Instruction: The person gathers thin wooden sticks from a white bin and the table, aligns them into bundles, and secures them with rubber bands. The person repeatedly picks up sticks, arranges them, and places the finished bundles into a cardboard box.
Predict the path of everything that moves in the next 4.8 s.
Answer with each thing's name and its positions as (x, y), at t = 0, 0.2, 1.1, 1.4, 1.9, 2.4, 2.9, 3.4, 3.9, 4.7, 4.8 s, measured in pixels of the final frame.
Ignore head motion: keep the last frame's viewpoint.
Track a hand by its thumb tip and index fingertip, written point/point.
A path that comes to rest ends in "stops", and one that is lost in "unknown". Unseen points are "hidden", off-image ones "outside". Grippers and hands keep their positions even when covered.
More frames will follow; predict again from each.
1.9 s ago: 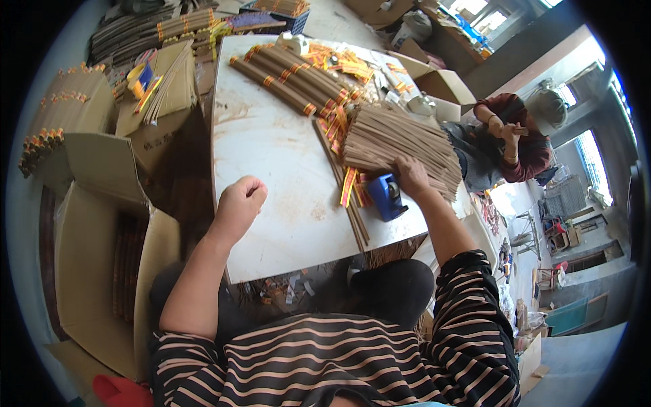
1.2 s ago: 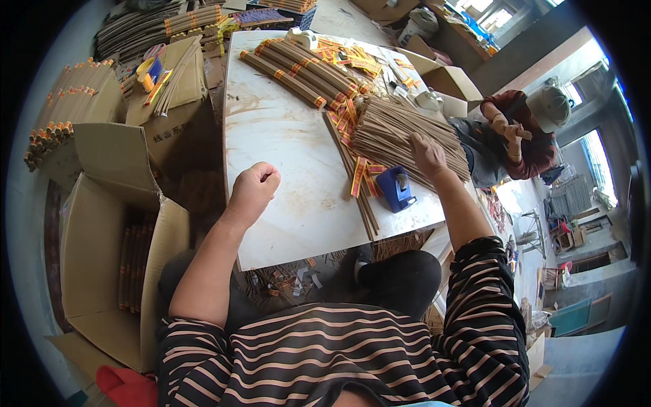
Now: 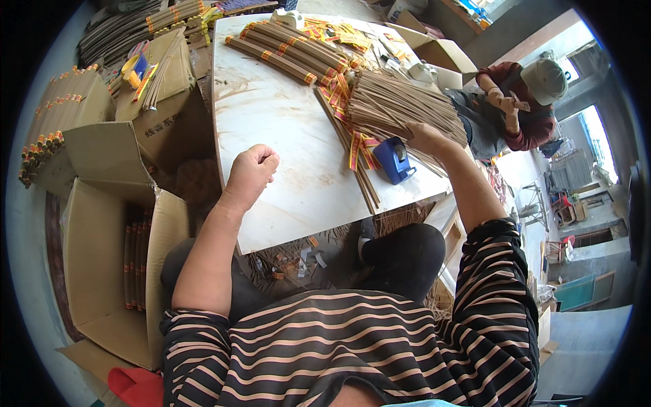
bundle of thin brown sticks: (409, 132) (413, 136) (257, 174) (249, 185) (260, 187) (268, 110) (304, 119) (270, 117) (258, 149) (261, 160) (262, 166)
left hand: (278, 156)/(278, 164) (282, 156)/(282, 165) (220, 111)/(230, 113) (199, 110)/(212, 109) (228, 112)/(229, 110) (303, 133)/(282, 84) (326, 138)/(312, 122) (299, 120)/(286, 95) (265, 109)/(247, 105) (260, 125)/(254, 117) (260, 130)/(252, 126)
right hand: (408, 142)/(407, 133) (414, 145)/(412, 136) (271, 219)/(268, 200) (284, 239)/(265, 220) (282, 249)/(280, 236) (268, 202)/(274, 187) (262, 171)/(264, 154) (261, 187)/(268, 182) (268, 208)/(278, 193) (287, 212)/(298, 203) (283, 222)/(291, 209)

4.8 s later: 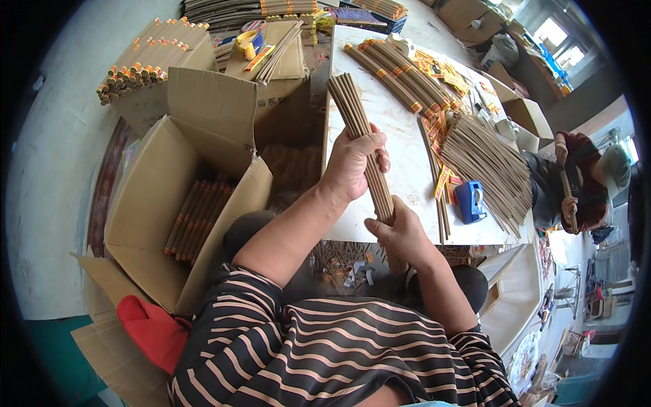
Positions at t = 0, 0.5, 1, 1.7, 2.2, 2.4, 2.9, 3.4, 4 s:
bundle of thin brown sticks: (371, 168) (355, 182) (361, 185) (363, 188) (367, 184) (365, 184) (359, 182) (359, 186) (361, 189)
left hand: (382, 137)/(375, 131) (335, 113)/(337, 123) (323, 106)/(340, 110) (354, 128)/(357, 121) (371, 136)/(362, 136) (369, 133)/(363, 135) (361, 125)/(357, 129) (357, 120)/(352, 127) (362, 124)/(357, 128)
right hand: (370, 223)/(379, 214) (366, 245)/(372, 238) (370, 256)/(374, 247) (375, 257)/(374, 251) (372, 240)/(376, 233) (367, 243)/(372, 236) (359, 246)/(365, 240) stops

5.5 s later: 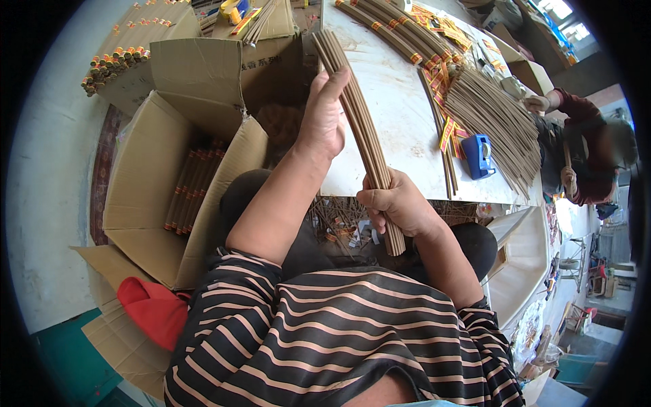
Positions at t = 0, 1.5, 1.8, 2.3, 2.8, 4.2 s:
bundle of thin brown sticks: (366, 140) (342, 134) (297, 110) (332, 129) (332, 140) (344, 132)
single thin brown stick: hidden hidden (383, 167) (404, 135) stops
left hand: (340, 70)/(345, 71) (334, 77)/(331, 100) (264, 60)/(267, 77) (323, 77)/(317, 93) (316, 71)/(310, 89) (353, 95)/(356, 109)
right hand: (361, 197)/(369, 191) (375, 179)/(380, 180) (422, 211)/(426, 209) (389, 161)/(399, 145) (344, 193)/(350, 187) (363, 165)/(367, 161)

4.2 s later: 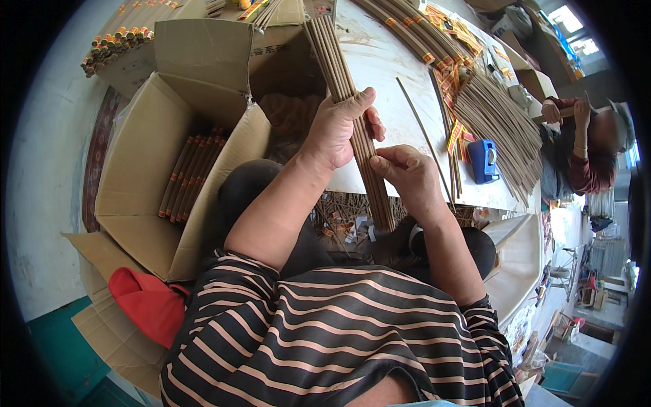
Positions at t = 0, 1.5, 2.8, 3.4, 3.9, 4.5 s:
bundle of thin brown sticks: (356, 127) (334, 116) (347, 114) (352, 115) (345, 118) (345, 120)
small bunch of thin brown sticks: hidden hidden hidden hidden (371, 127) (433, 130)
left hand: (369, 90)/(371, 105) (334, 68)/(323, 91) (364, 86)/(363, 105) (369, 90)/(368, 107) (348, 76)/(356, 92) (349, 80)/(341, 96)
right hand: (373, 162)/(375, 158) (435, 145)/(444, 141) (363, 158)/(380, 150) (365, 160)/(377, 156) (384, 169)/(392, 167) (421, 137)/(428, 136)

